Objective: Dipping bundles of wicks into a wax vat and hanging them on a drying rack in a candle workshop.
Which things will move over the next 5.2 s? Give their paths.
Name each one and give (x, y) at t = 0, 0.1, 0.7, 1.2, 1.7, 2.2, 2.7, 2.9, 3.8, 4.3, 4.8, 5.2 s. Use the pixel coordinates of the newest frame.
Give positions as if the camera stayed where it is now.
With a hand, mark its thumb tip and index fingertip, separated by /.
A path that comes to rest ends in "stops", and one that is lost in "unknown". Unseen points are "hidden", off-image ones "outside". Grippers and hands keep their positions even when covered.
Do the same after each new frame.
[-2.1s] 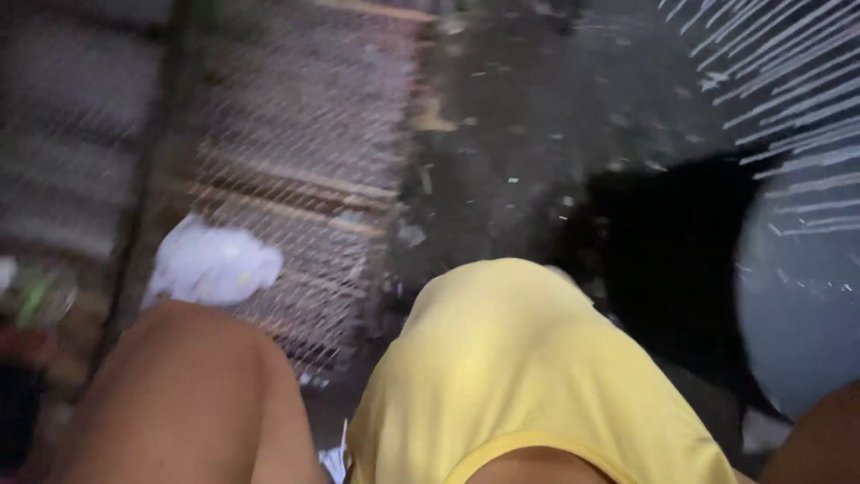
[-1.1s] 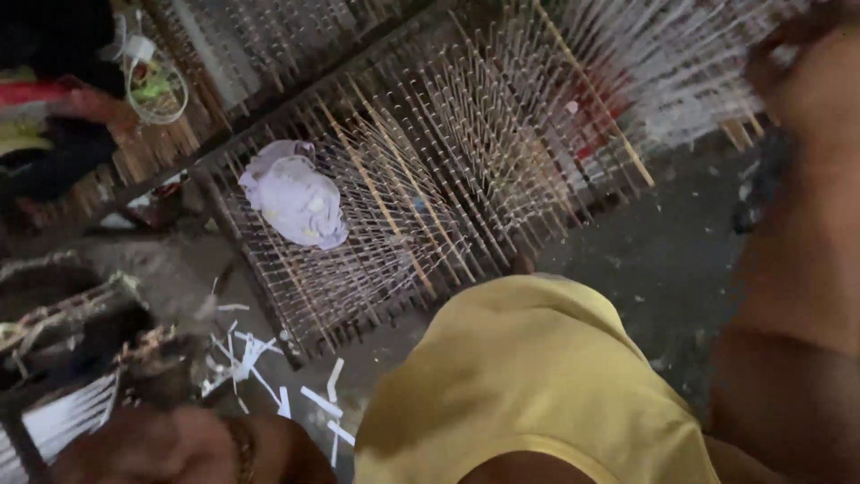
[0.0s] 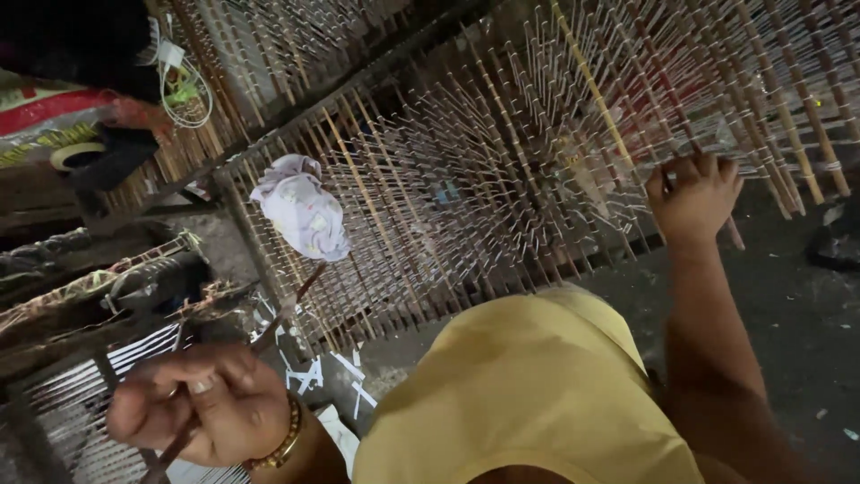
wax-coated thin stick: (242, 360) (243, 360) (295, 346) (292, 348) (317, 347) stops
bundle of bamboo rods with wicks: (658, 94) (658, 92) (685, 108) (696, 152) stops
left hand: (200, 374)/(145, 394) (204, 363)/(146, 379) (202, 372)/(150, 368) (201, 386)/(141, 381) (236, 371)/(195, 366) (238, 372)/(193, 372) (241, 368)/(197, 368) (243, 371)/(198, 369) (230, 376)/(191, 383) (237, 370)/(194, 383) (238, 367)/(198, 381) (242, 364)/(205, 374)
right hand: (666, 173)/(664, 173) (661, 175)/(662, 174) (654, 179)/(658, 177) (765, 175)/(766, 161) (767, 160)/(748, 114) (728, 141)/(724, 120) (780, 168)/(780, 160) (761, 177)/(769, 162) (754, 179)/(763, 169) (756, 184)/(743, 162) (773, 170)/(783, 134) (793, 167)/(776, 135)

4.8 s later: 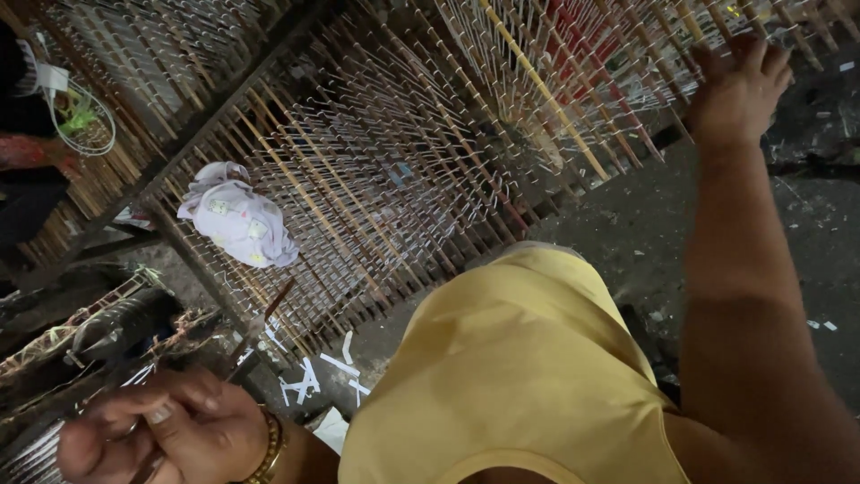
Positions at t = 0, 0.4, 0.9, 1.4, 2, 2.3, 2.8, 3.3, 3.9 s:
bundle of bamboo rods with wicks: (699, 27) (699, 27) (699, 27) (699, 27) (699, 27) (699, 27) (699, 27) (699, 27) (719, 27)
left hand: (144, 397)/(95, 422) (150, 393)/(100, 413) (157, 399)/(107, 420) (160, 392)/(110, 412) (151, 394)/(103, 419) (155, 401)/(101, 427) (154, 404)/(103, 425) (162, 379)/(116, 401) (159, 381)/(102, 403)
right hand: (693, 83)/(695, 43) (711, 76)/(690, 45) (676, 63)/(671, 24) (713, 72)/(708, 60) (697, 71)/(690, 52) (687, 69)/(685, 38) (668, 59)/(667, 9) (680, 67)/(667, 20) (712, 91)/(698, 60)

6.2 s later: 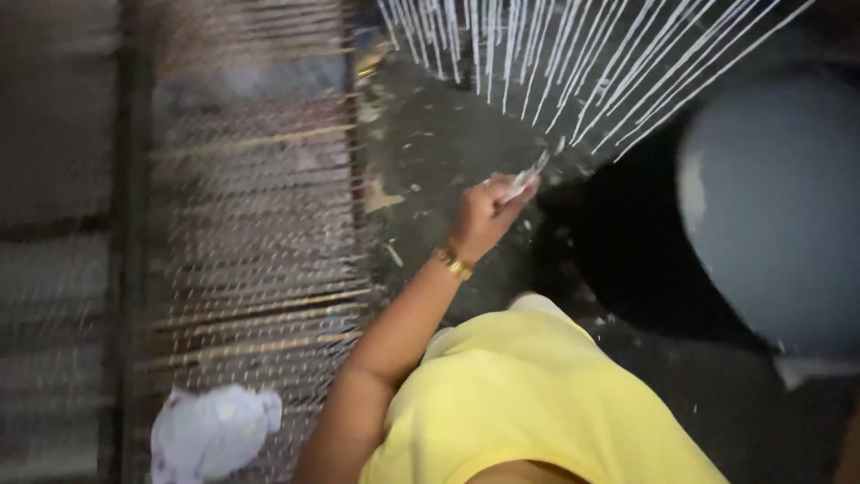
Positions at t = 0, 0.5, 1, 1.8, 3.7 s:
wax-coated thin stick: (521, 183) (715, 228) (558, 286) (464, 355) (729, 281)
bundle of bamboo rods with wicks: hidden hidden outside (822, 210) outside
left hand: (536, 191)/(535, 187) (706, 254)/(690, 248) (554, 310)/(555, 302) (466, 379)/(463, 372) (709, 281)/(711, 286)

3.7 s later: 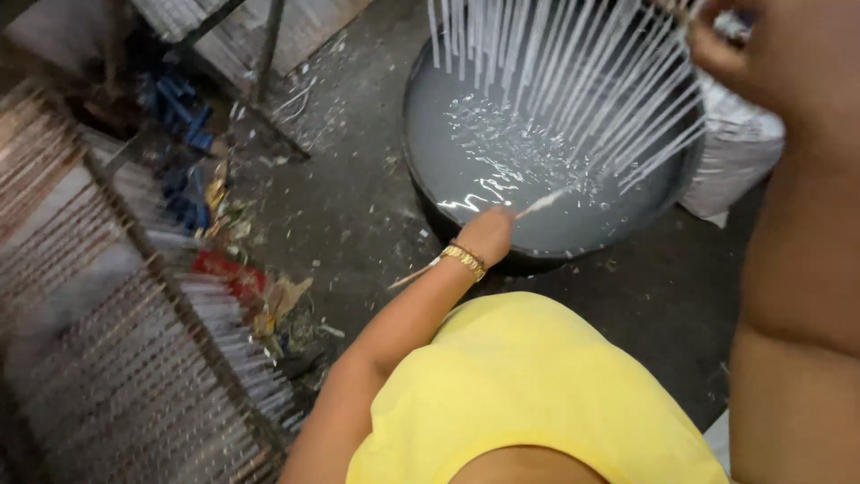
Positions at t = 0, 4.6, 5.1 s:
wax-coated thin stick: (517, 216) (144, 409) (146, 400)
bundle of bamboo rods with wicks: (578, 67) (0, 241) outside
left hand: (500, 228)/(511, 228) (173, 430)/(164, 418) (170, 411)/(167, 407)
right hand: (699, 26)/(714, 20) (24, 187)/(4, 184) (47, 252)/(49, 245)

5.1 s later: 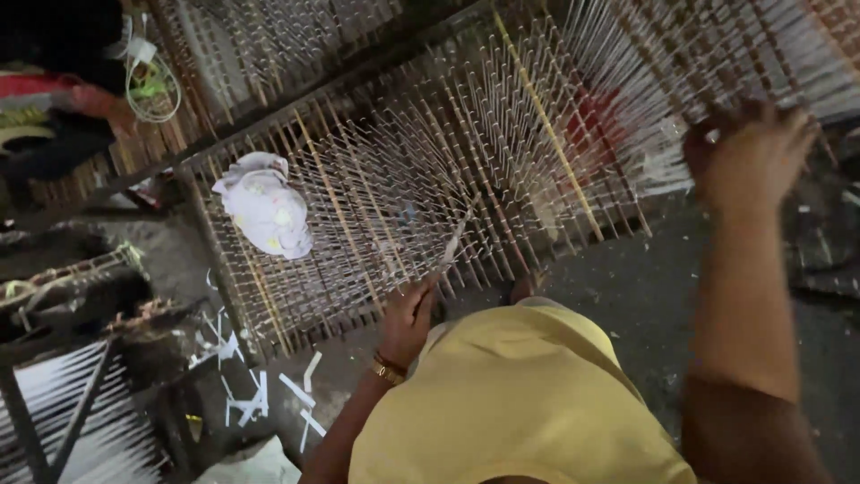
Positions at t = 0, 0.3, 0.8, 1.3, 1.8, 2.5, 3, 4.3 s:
wax-coated thin stick: (450, 250) (455, 255) (455, 266) (465, 262) (480, 261) (483, 261) (484, 262) (481, 273)
bundle of bamboo rods with wicks: (699, 56) (641, 73) (638, 99) (632, 138) stops
left hand: (429, 293)/(437, 271) (437, 299)/(446, 290) (439, 303)/(448, 298) (453, 299)/(456, 305) (463, 294)/(469, 281) (460, 300)/(467, 293) (460, 301)/(469, 288) (457, 310)/(463, 290)
right hand: (696, 126)/(710, 114) (651, 155)/(652, 150) (628, 157)/(639, 152) (674, 172)/(673, 162) (725, 202)/(720, 181) (736, 196)/(710, 148) (719, 192)/(712, 172) (703, 170)/(697, 148)

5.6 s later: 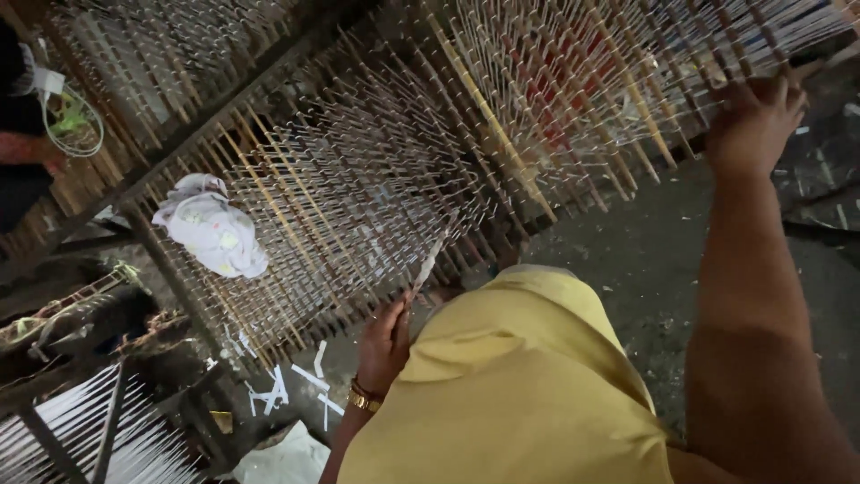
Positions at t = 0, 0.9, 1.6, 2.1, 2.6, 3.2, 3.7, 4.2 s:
wax-coated thin stick: (427, 266) (437, 268) (431, 269) (431, 258) (436, 253) (410, 267) (415, 265) (419, 265)
bundle of bamboo rods with wicks: (692, 43) (692, 43) (708, 70) hidden hidden (711, 47) (703, 40) (690, 34)
left hand: (404, 315)/(410, 294) (412, 312)/(420, 293) (404, 314)/(412, 303) (407, 297)/(405, 274) (407, 291)/(414, 271) (390, 306)/(395, 291) stops
right hand: (732, 105)/(724, 91) (697, 107)/(672, 53) (678, 123)/(671, 92) unknown

